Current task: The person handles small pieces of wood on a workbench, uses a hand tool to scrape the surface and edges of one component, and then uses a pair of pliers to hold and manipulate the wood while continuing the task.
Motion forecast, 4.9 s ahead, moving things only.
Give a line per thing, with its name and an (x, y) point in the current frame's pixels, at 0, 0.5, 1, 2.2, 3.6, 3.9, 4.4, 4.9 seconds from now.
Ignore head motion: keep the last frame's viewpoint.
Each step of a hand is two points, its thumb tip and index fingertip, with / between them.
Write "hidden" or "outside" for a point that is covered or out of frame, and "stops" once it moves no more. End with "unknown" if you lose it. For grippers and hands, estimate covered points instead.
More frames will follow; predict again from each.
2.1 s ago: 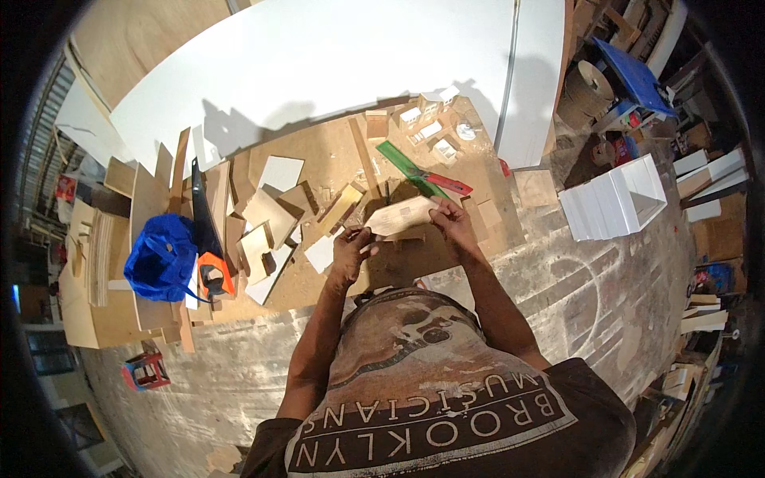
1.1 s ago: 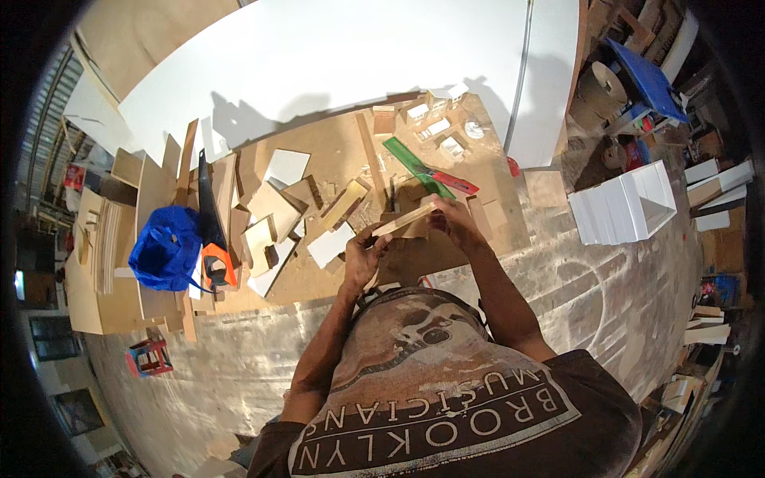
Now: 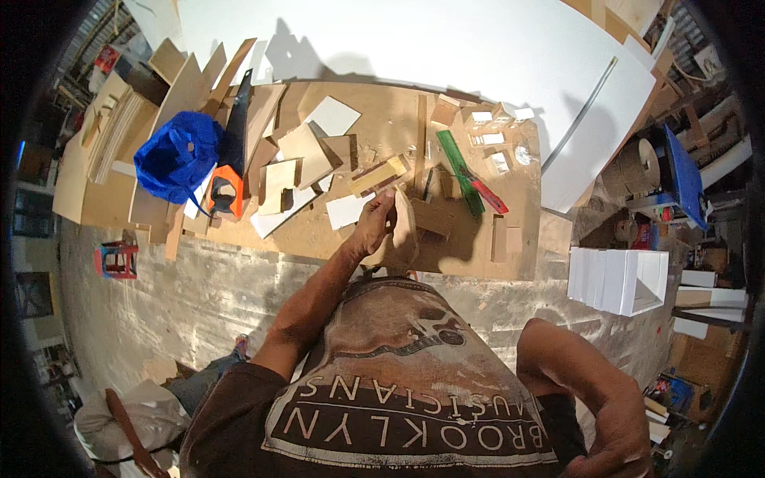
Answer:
tapered light wood piece: (403, 223) (400, 216) (400, 214) (371, 224) (379, 248) stops
red utility knife: (484, 194) (484, 194) (484, 194) (477, 190) (399, 244) stops
left hand: (392, 195)/(392, 209) (394, 202)/(398, 202) (395, 192)/(397, 192) (375, 216)/(378, 206) (394, 252)/(394, 239) (391, 246)/(393, 241) (393, 242)/(386, 237) (393, 243)/(388, 233)
right hand: outside outside outside (480, 202)/(484, 182) (398, 248)/(406, 248) stops

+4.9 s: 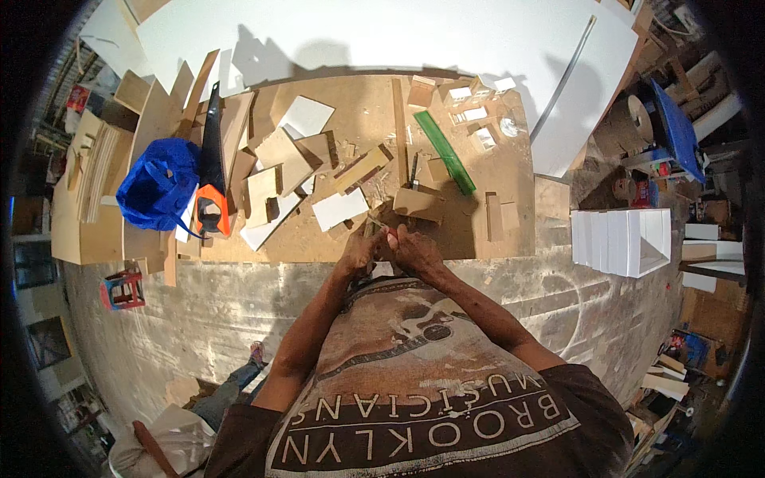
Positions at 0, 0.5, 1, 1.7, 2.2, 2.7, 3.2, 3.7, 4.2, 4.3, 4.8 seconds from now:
red utility knife: (392, 234) (392, 233) (389, 229) (391, 235) (409, 223) (402, 225) (394, 239) (392, 224) (396, 231) (398, 226) (391, 235)
left hand: (386, 234)/(381, 224) (385, 225)/(383, 225) (380, 217)/(389, 229) (387, 246)/(383, 232) (381, 231)/(386, 231) (377, 231)/(383, 235) (375, 226)/(384, 238) (384, 234)/(388, 230) (378, 220)/(386, 232) (383, 224)/(388, 230) (387, 233)/(385, 236)
right hand: (389, 236)/(402, 240) (389, 235)/(404, 240) (388, 232)/(403, 239) (391, 234)/(404, 240) (407, 222)/(414, 228) (401, 226)/(404, 236) (395, 242)/(407, 244) (392, 227)/(405, 233) (396, 234)/(406, 238) (399, 229)/(410, 233) (393, 239)/(404, 243)

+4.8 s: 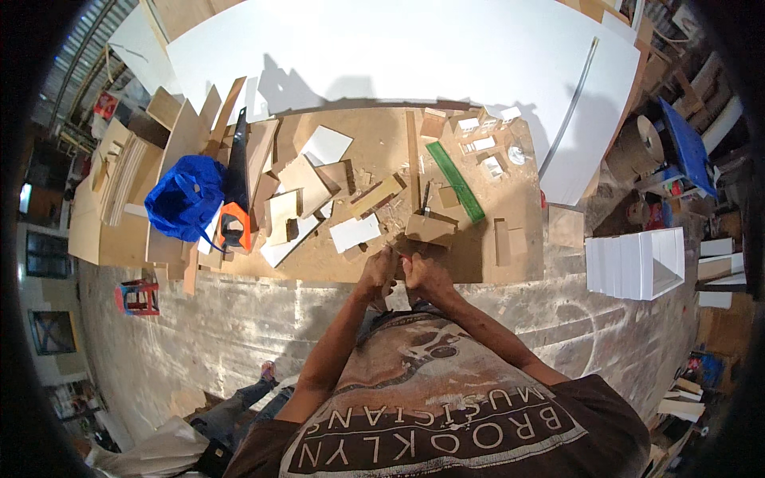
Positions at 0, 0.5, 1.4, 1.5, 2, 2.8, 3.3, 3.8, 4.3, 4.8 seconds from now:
tapered light wood piece: (388, 266) (389, 262) (391, 262) (392, 261) (390, 261) (387, 255) (391, 260) (380, 251) (380, 263) (392, 262)
red utility knife: (403, 257) (408, 259) (405, 245) (405, 244) (409, 243) (428, 222) (429, 225) (402, 256) (398, 265) (408, 268)
left hand: (399, 256)/(398, 259) (392, 245)/(400, 252) (396, 275)/(397, 249) (397, 278)/(400, 250) (401, 266)/(399, 246) (387, 256)/(396, 244) (395, 260)/(402, 240) (393, 251)/(391, 231) (394, 261)/(379, 242) (409, 267)/(395, 248)
right hand: (405, 261)/(416, 265) (402, 263)/(415, 266) (401, 253)/(414, 258) (402, 247)/(414, 253) (406, 247)/(416, 255) (411, 237)/(408, 230) (412, 239)/(411, 231) (403, 261)/(410, 258) (399, 274)/(408, 272) (413, 269)/(418, 271)

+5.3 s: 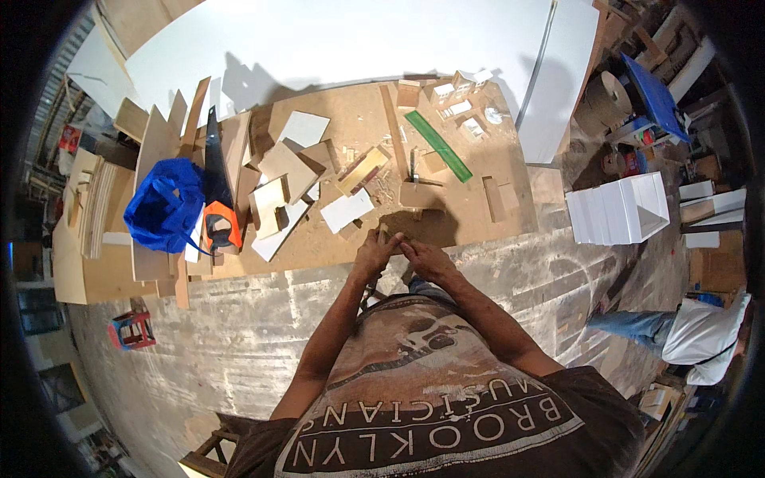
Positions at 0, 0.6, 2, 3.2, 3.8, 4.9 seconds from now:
tapered light wood piece: (382, 239) (385, 237) (383, 237) (371, 247) (372, 254) (377, 253)
red utility knife: (403, 241) (405, 243) (398, 238) (410, 227) (385, 245) (388, 232)
left hand: (400, 236)/(378, 232) (402, 238)/(377, 232) (396, 234)/(383, 229) (377, 241)/(381, 235) (379, 244)/(383, 236) (390, 236)/(391, 236)
right hand: (403, 247)/(406, 249) (407, 246)/(408, 249) (397, 238)/(403, 244) (403, 231)/(405, 242) (384, 246)/(398, 248) (386, 233)/(399, 241)

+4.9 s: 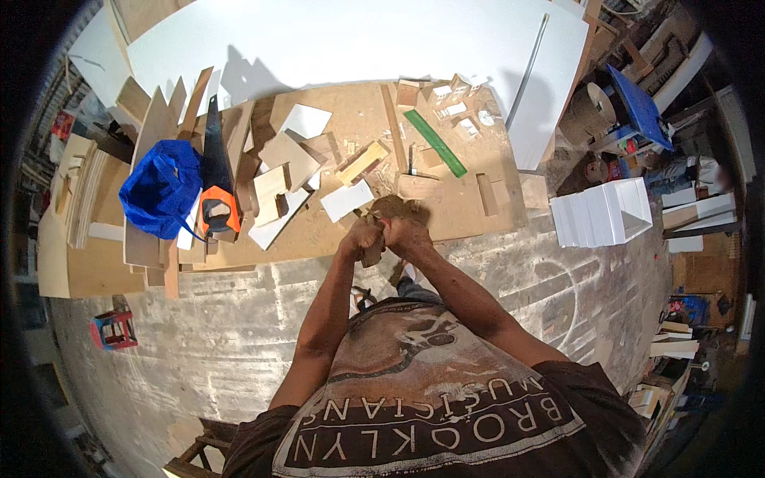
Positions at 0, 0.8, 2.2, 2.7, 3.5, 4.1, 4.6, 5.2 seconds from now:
tapered light wood piece: (373, 244) (370, 242) (384, 247) (387, 245) (375, 240) (372, 226) (369, 225) (380, 216)
red utility knife: (385, 222) (381, 218) (395, 226) (404, 234) (432, 224) (418, 213) (417, 210) (424, 203)
left hand: (387, 227)/(387, 227) (382, 228)/(382, 226) (394, 233)/(395, 233) (398, 233)/(402, 231) (380, 234)/(383, 219) (378, 221)/(385, 205) (366, 212)/(382, 206) (389, 218)/(390, 212)
right hand: (384, 222)/(395, 231) (379, 215)/(390, 223) (396, 223)/(407, 236) (403, 231)/(415, 244) (432, 209)/(430, 233) (420, 202)/(409, 202) (411, 202)/(403, 187) (407, 200)/(403, 198)

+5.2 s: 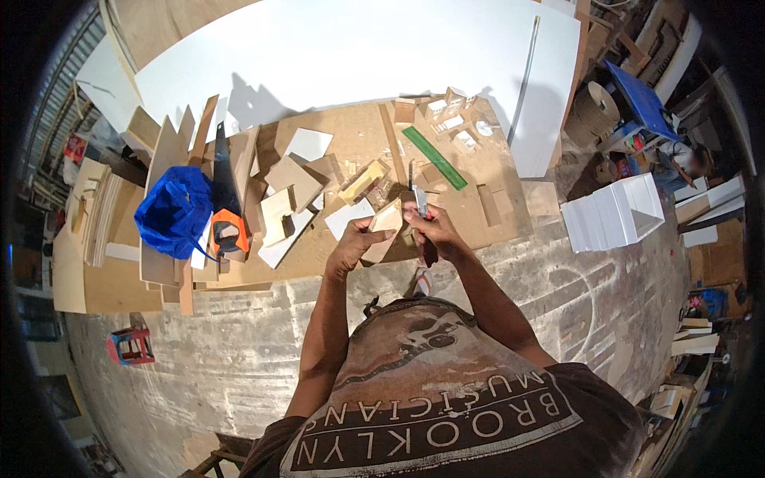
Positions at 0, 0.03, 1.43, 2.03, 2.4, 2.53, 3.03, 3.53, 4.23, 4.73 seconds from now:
red utility knife: (424, 219) (421, 217) (407, 244) (406, 244) (402, 243) (401, 244) (403, 238) (403, 239) (402, 241) (398, 236)
left hand: (391, 234)/(393, 229) (391, 235)/(393, 229) (392, 243)/(373, 236) stops
right hand: (408, 216)/(404, 214) (406, 217)/(403, 214) (406, 246)/(414, 247) (405, 245)/(411, 245) (404, 243)/(411, 243) (402, 243)/(409, 242) (403, 239)/(413, 242) stops

